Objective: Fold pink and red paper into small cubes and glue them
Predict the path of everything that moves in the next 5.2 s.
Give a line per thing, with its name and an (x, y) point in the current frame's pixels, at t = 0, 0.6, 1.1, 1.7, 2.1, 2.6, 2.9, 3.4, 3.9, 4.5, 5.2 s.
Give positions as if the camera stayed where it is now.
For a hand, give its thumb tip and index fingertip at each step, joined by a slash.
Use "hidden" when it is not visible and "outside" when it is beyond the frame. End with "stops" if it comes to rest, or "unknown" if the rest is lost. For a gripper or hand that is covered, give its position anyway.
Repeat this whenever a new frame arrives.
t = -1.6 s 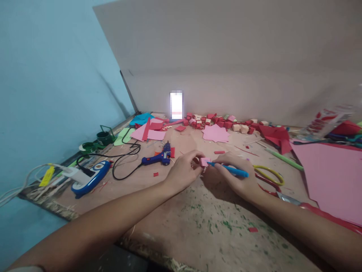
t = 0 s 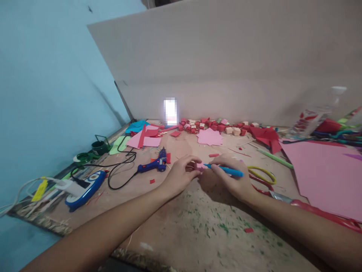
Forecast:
small pink and red paper cube: (200, 167) (199, 167) (200, 166) (199, 167) (199, 167) (199, 165) (199, 166) (198, 165) (198, 167) (204, 173) (207, 190)
blue pen: (225, 170) (219, 169) (219, 170) (221, 169) (220, 169) (219, 171) (220, 171) (220, 169) (221, 170) (231, 161) (230, 161)
left hand: (200, 173)/(202, 163) (197, 174)/(202, 162) (197, 173)/(201, 164) (198, 173)/(200, 164) (198, 173)/(200, 165) (196, 172)/(200, 164) (196, 172)/(200, 164) (198, 172)/(200, 164) (201, 172)/(201, 165) (207, 182)/(205, 171) (199, 167)/(199, 167)
right hand: (212, 164)/(209, 168) (208, 166)/(205, 169) (207, 166)/(206, 169) (209, 165)/(207, 168) (209, 165)/(207, 168) (207, 167)/(206, 170) (207, 167)/(204, 170) (209, 166)/(207, 171) (210, 166)/(208, 171) (220, 155)/(218, 160) (221, 155)/(218, 161)

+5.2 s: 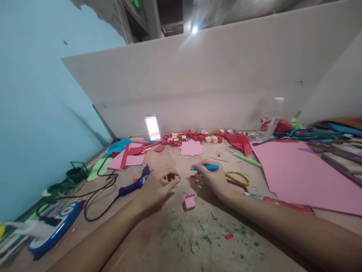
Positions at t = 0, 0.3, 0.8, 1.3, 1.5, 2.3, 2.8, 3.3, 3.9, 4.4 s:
small pink and red paper cube: (189, 202) (189, 202) (189, 202) (189, 202) (189, 202) (187, 189) (185, 183) (182, 177) (181, 179) (180, 180)
blue pen: (206, 168) (206, 165) (201, 169) (202, 168) (202, 169) (209, 163) (206, 171) (201, 180) (202, 175) (201, 178)
left hand: (179, 178)/(179, 178) (177, 179)/(177, 181) (178, 179)/(176, 184) (179, 179)/(177, 184) (178, 180)/(176, 183) (186, 187)/(191, 188) (185, 188)/(188, 181) (182, 179)/(184, 171) (183, 184)/(185, 174) (183, 188)/(184, 177)
right hand: (197, 163)/(196, 169) (196, 161)/(195, 166) (197, 173)/(191, 171) (196, 173)/(189, 168) (195, 171)/(189, 165) (197, 163)/(193, 155) (194, 170)/(191, 167) (190, 180)/(187, 180) (193, 175)/(188, 172) (191, 178)/(187, 174)

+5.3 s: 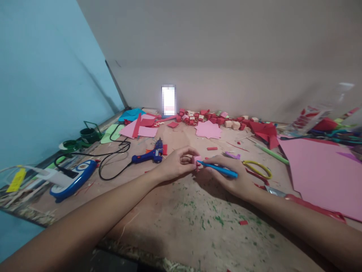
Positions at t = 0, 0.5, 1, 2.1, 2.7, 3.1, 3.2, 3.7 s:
blue pen: (219, 168) (219, 167) (220, 167) (219, 168) (220, 168) (221, 167) (221, 167) (225, 165)
right hand: (208, 168)/(203, 164) (208, 166)/(203, 163) (208, 165)/(204, 163) (208, 168)/(203, 164) (209, 166)/(204, 164) (209, 165)/(204, 164) (209, 164)/(204, 164) (213, 161)/(209, 161)

